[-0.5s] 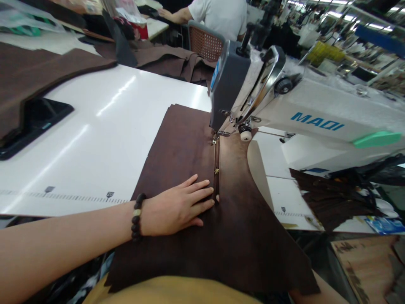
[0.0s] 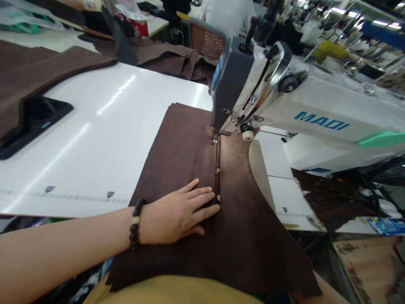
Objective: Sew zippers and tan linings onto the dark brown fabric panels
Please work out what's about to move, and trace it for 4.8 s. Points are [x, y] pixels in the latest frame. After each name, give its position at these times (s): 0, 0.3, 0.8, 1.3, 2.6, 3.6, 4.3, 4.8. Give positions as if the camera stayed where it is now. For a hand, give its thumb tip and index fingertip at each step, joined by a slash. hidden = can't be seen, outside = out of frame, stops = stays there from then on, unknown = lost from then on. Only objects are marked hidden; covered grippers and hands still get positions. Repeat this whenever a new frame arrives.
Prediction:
dark brown fabric panel with zipper: [210, 203] [209, 202] [203, 195] [204, 194] [200, 165] [199, 148] stops
tan lining piece: [259, 173] [259, 173] [259, 173] [259, 173] [255, 150] [256, 148] stops
left hand: [207, 231]/[219, 209] [207, 230]/[218, 211] [205, 230]/[218, 211] [214, 235]/[224, 211] [211, 184]/[219, 172] [213, 175]/[217, 161] stops

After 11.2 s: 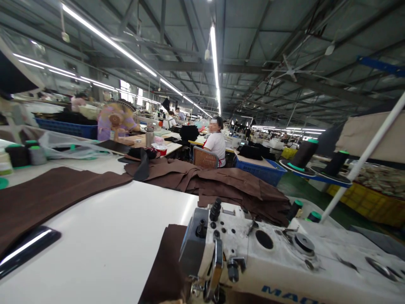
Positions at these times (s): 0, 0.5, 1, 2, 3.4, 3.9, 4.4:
dark brown fabric panel with zipper: hidden [178, 269] outside outside [223, 292] outside outside

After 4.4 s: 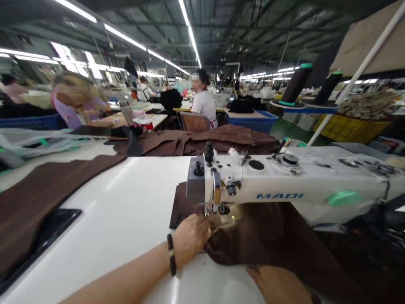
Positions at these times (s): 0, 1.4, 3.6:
dark brown fabric panel with zipper: [247, 236] [237, 238] [238, 232]
left hand: [213, 231]/[209, 238] [213, 270]/[207, 231] [207, 251]/[204, 221]

